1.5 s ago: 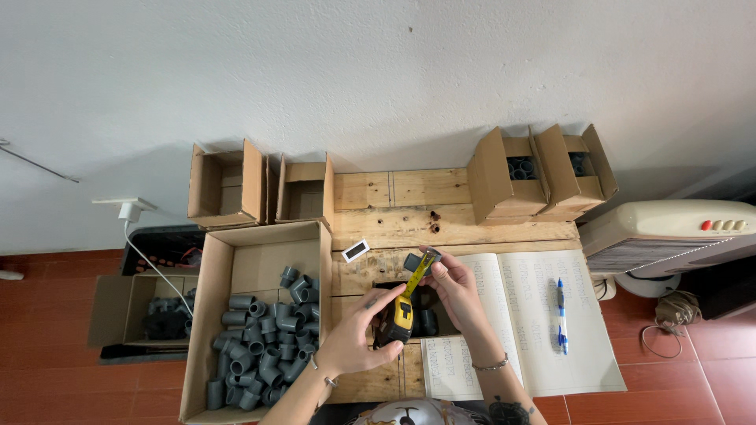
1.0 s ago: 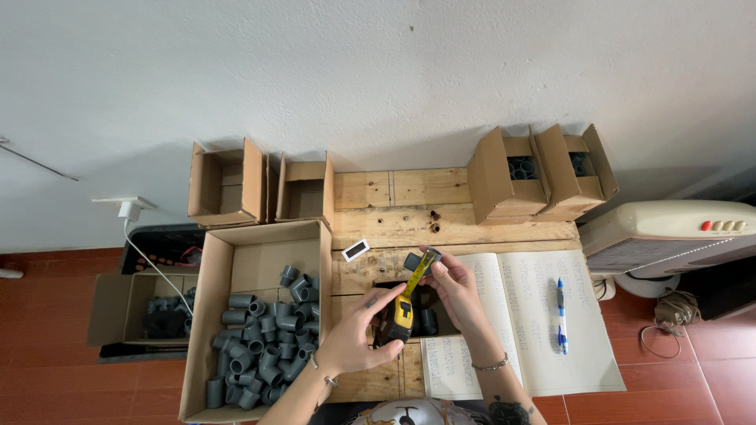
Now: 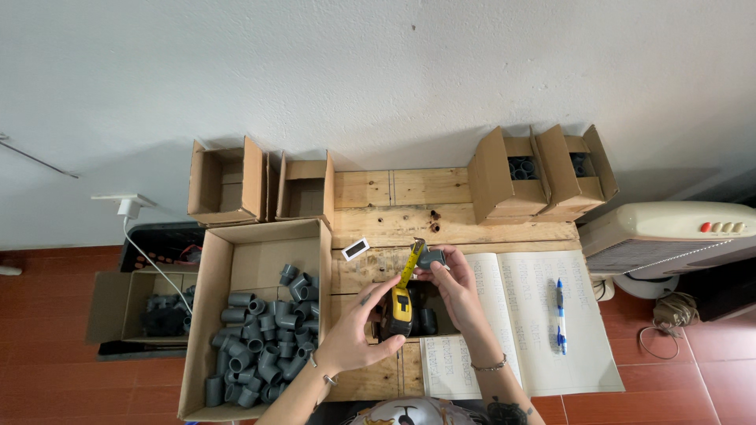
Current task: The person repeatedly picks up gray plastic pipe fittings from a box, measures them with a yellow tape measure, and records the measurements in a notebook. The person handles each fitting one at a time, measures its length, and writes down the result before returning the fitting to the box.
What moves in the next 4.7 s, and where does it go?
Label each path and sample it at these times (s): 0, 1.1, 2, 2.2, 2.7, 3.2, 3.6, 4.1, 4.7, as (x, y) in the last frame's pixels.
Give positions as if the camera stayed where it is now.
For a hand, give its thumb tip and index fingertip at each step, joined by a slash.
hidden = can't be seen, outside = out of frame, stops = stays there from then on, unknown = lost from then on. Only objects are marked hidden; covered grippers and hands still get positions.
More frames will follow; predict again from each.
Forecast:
left hand: (403, 337)/(401, 277) (405, 335)/(402, 276) (404, 336)/(403, 277) (403, 339)/(406, 279) (398, 348)/(414, 291) (400, 349)/(415, 292) (401, 349)/(414, 293) (401, 349)/(414, 293) (400, 343)/(411, 286)
right hand: (433, 263)/(430, 253) (427, 268)/(428, 255) (428, 267)/(428, 256) (439, 263)/(430, 253) (448, 256)/(432, 257) (447, 257)/(433, 260) (448, 257)/(433, 260) (449, 257)/(434, 260) (438, 261)/(425, 247)

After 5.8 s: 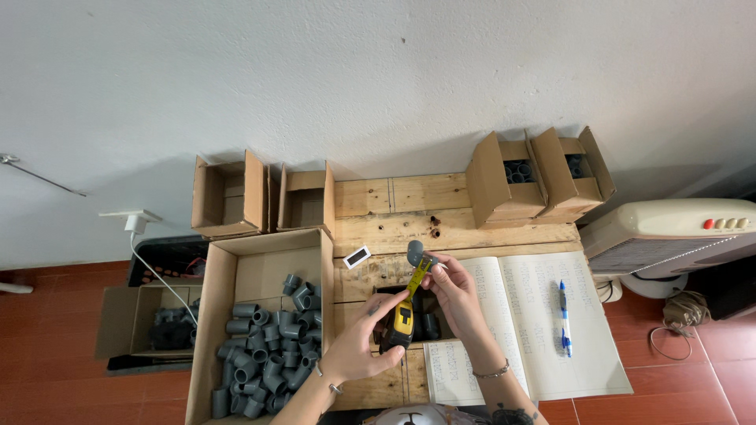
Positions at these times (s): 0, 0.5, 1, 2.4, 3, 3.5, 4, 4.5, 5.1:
yellow and black tape measure: (402, 322) (402, 323) (396, 323) (356, 305) (355, 296) (359, 296) stops
gray plastic elbow fitting: (418, 254) (418, 254) (427, 260) (431, 296) (425, 301) stops
blue and white pen: (565, 319) (565, 319) (565, 319) (565, 319) (565, 319) (572, 314) (610, 366) (616, 377) (615, 374)
left hand: (402, 348)/(410, 292) (401, 348)/(410, 292) (394, 348)/(408, 296) (379, 301)/(379, 277) (387, 317)/(388, 290) stops
right hand: (435, 269)/(425, 257) (435, 269)/(426, 257) (444, 265)/(433, 266) (427, 304)/(438, 309) (486, 298)/(484, 288) (564, 313)/(557, 299) (586, 354)/(579, 342) (585, 346)/(579, 359) (587, 352)/(588, 380)

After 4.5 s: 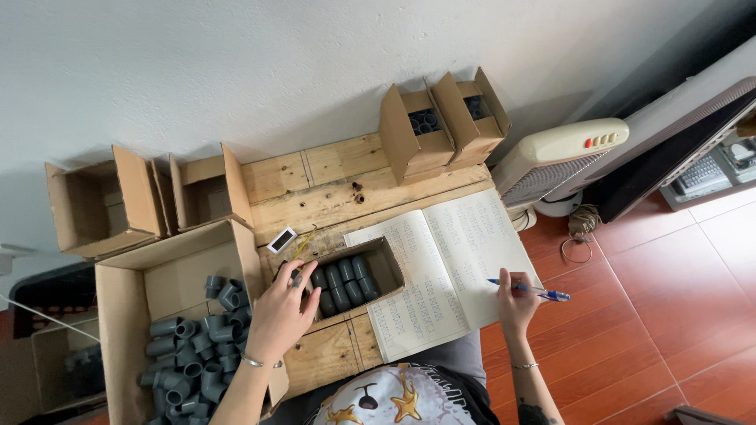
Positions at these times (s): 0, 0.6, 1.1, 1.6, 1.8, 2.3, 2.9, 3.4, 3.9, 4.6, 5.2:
yellow and black tape measure: (289, 276) (290, 276) (288, 275) (289, 276) (286, 285) (286, 285) (286, 285) (289, 284) (278, 253) (338, 290) (339, 292)
gray plastic elbow fitting: (230, 294) (230, 294) (230, 294) (230, 294) (230, 294) (233, 291) (251, 276) (346, 233) (353, 234) (356, 226) (355, 226)
blue and white pen: (529, 289) (528, 287) (522, 275) (490, 254) (483, 253) stops
left hand: (318, 290)/(315, 263) (317, 290)/(315, 263) (317, 290)/(314, 262) (318, 290)/(315, 265) (296, 280)/(297, 261) (227, 302)/(231, 292) (267, 279)/(259, 283) (281, 289)/(283, 281) (287, 286)/(288, 247) (347, 316)/(339, 261) (345, 317)/(339, 261)
right hand: (505, 270)/(502, 283) (507, 275)/(511, 299) (497, 258)/(503, 252) (507, 244)/(490, 230) (505, 242)/(489, 231) (459, 229)/(443, 221) (341, 265)/(324, 252) (350, 247)/(345, 220) (353, 244)/(353, 221) (356, 238)/(355, 216) (356, 239)/(354, 217)

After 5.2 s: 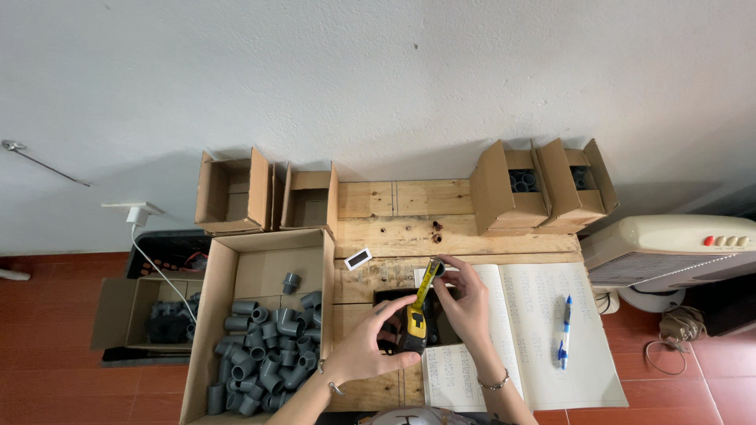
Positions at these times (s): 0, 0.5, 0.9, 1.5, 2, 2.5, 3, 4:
right hand: (436, 280)/(440, 259) (436, 280)/(438, 258) (436, 280)/(440, 258) (440, 272)/(439, 265) (442, 271)/(441, 268) (442, 271)/(440, 267) (442, 271)/(440, 267) (453, 265)/(448, 269)

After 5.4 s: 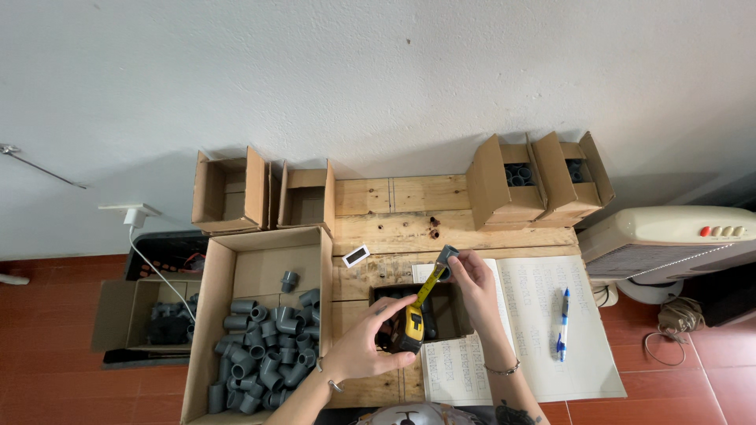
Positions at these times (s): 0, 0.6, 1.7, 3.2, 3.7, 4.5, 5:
gray plastic elbow fitting: (446, 259) (447, 259) (424, 265) (430, 265) (428, 260) stops
left hand: (414, 356)/(418, 298) (415, 355)/(417, 296) (415, 352)/(414, 293) (414, 347)/(412, 288) stops
right hand: (452, 258)/(447, 262) (449, 262)/(456, 260) (438, 268)/(433, 251) (439, 270)/(439, 256) (431, 274)/(438, 263) stops

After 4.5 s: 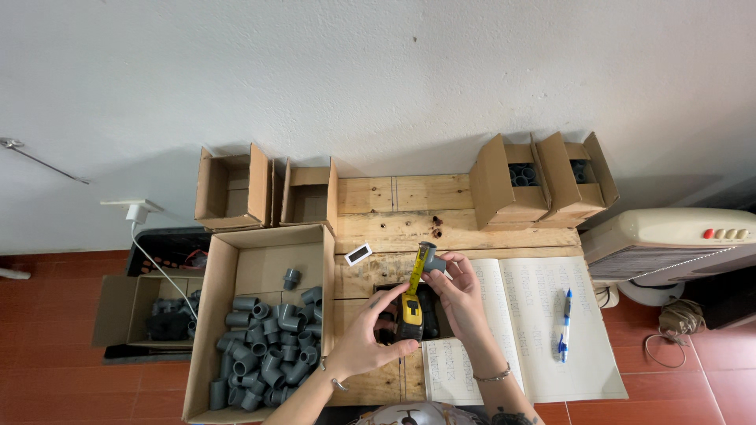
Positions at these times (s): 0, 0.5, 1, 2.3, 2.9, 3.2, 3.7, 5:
left hand: (418, 342)/(411, 283) (418, 342)/(412, 283) (417, 349)/(417, 290) (418, 358)/(422, 298) stops
right hand: (434, 272)/(442, 262) (435, 272)/(442, 263) (452, 265)/(448, 256) (457, 262)/(440, 254) (459, 261)/(442, 255) (452, 263)/(441, 256) (449, 268)/(443, 262) (448, 268)/(445, 262)

